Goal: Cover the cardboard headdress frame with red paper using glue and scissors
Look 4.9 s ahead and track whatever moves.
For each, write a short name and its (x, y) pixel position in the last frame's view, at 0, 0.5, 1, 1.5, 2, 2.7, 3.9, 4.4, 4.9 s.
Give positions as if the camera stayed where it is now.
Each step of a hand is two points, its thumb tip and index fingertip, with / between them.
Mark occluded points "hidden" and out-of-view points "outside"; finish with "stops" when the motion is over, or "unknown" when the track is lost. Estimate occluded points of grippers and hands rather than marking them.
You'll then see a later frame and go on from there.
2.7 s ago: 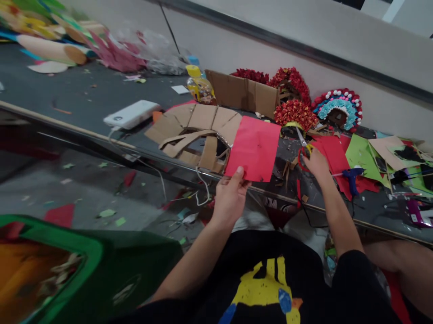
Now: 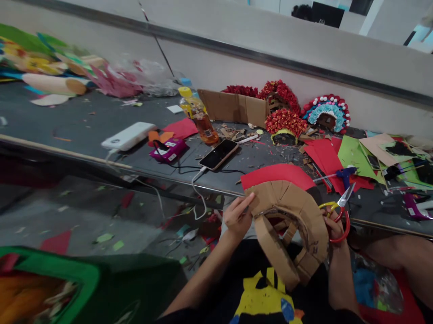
cardboard headdress frame: (288, 225) (279, 233) (287, 235) (318, 180) (309, 159) (281, 129) (287, 136) (289, 137) (290, 136)
red paper sheet: (277, 176) (276, 187) (254, 195) (275, 176) (274, 172) (249, 146) (253, 155) stops
red and yellow scissors: (338, 214) (318, 229) (342, 217) (320, 135) (296, 123) (342, 174) (330, 182) (330, 183) (332, 185)
left hand: (252, 202)/(254, 194) (246, 209)/(249, 207) (235, 177)/(257, 185) (282, 135)/(291, 147) (293, 161)/(299, 161) (268, 126)/(271, 127) (272, 135)/(275, 135) (275, 138)/(277, 137) (275, 138)/(278, 138)
right hand: (317, 210)/(315, 208) (301, 229)/(310, 223) (323, 224)/(332, 219) (322, 151)/(323, 142) (295, 130)/(299, 127) (342, 182)/(336, 180) (331, 191)/(321, 184) (330, 191)/(324, 189) (333, 195)/(327, 191)

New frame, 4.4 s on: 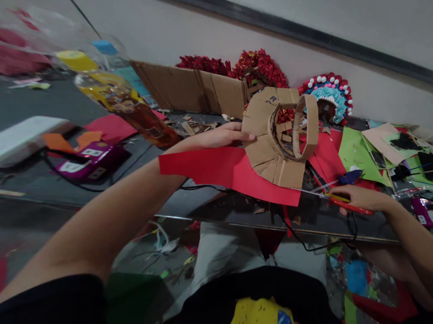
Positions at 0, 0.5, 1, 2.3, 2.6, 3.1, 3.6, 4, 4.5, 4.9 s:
red paper sheet: (230, 171) (227, 171) (227, 172) (229, 173) (230, 173) (231, 174) (235, 176) (236, 176) (238, 177) (240, 178)
red and yellow scissors: (336, 199) (339, 201) (338, 201) (335, 201) (333, 202) (331, 203) (331, 203) (328, 203) stops
left hand: (259, 140)/(262, 138) (259, 140)/(264, 139) (259, 141)/(263, 139) (260, 143)/(266, 140) (261, 144)/(265, 143) (262, 144)/(266, 143) (265, 146)/(267, 144) (266, 145)/(269, 142) (267, 145)/(271, 143) (268, 145)/(269, 146)
right hand: (338, 213)/(327, 206) (341, 216)/(331, 207) (340, 215)/(332, 208) (336, 217)/(331, 209) (334, 218)/(328, 210) (334, 216)/(330, 212) (334, 215)/(330, 211) (328, 213)/(326, 210) (327, 211)/(326, 211) (325, 208)/(325, 209)

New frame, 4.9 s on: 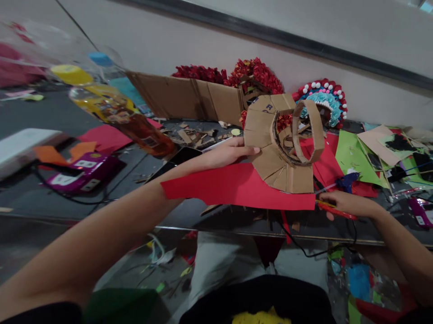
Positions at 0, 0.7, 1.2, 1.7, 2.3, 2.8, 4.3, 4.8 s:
cardboard headdress frame: (283, 144) (284, 142) (286, 142) (286, 139) (283, 132) (283, 129) (285, 132) (284, 133)
red paper sheet: (237, 186) (243, 188) (246, 192) (253, 195) (253, 196) (257, 195) (266, 196) (266, 197)
red and yellow scissors: (326, 206) (329, 208) (330, 210) (330, 212) (324, 210) (322, 207) (318, 210) (316, 209)
left hand: (264, 152)/(266, 152) (266, 154)/(270, 150) (269, 157)/(272, 154) (271, 156)/(271, 152) (270, 154)/(270, 151) (272, 154)/(271, 152) (275, 158)/(276, 147) (276, 162)/(278, 150)
right hand: (324, 212)/(324, 213) (323, 212)/(321, 214) (324, 213)/(322, 218) (326, 213)/(325, 221) (318, 211)/(317, 219) (316, 212)/(315, 218) (312, 213)/(309, 220) (309, 212)/(305, 219)

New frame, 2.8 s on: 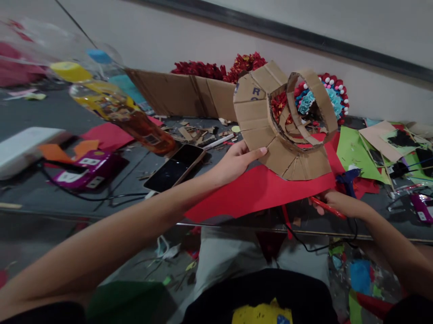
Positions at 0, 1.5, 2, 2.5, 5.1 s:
cardboard headdress frame: (283, 124) (285, 128) (284, 128) (280, 127) (278, 181)
red paper sheet: (257, 191) (267, 192) (267, 193) (267, 196) (306, 212)
red and yellow scissors: (323, 203) (319, 206) (317, 205) hidden (324, 162)
left hand: (272, 150)/(271, 148) (275, 154)/(276, 143) (276, 157)/(278, 147) (273, 154)/(273, 146) (222, 140)/(227, 129)
right hand: (317, 208)/(315, 214) (312, 209)/(310, 216) (310, 208)/(306, 215) unknown

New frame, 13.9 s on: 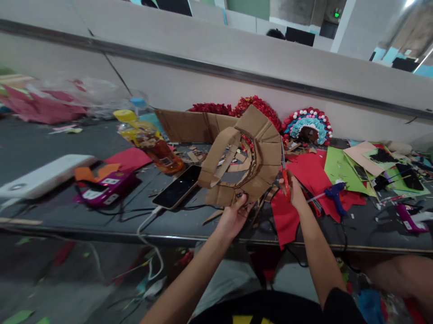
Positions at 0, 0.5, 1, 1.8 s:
cardboard headdress frame: (242, 160) (241, 160) (239, 162) (235, 167)
left hand: (248, 195)/(244, 189) (243, 195)/(242, 189) (241, 197)/(238, 190) (232, 200)/(230, 188)

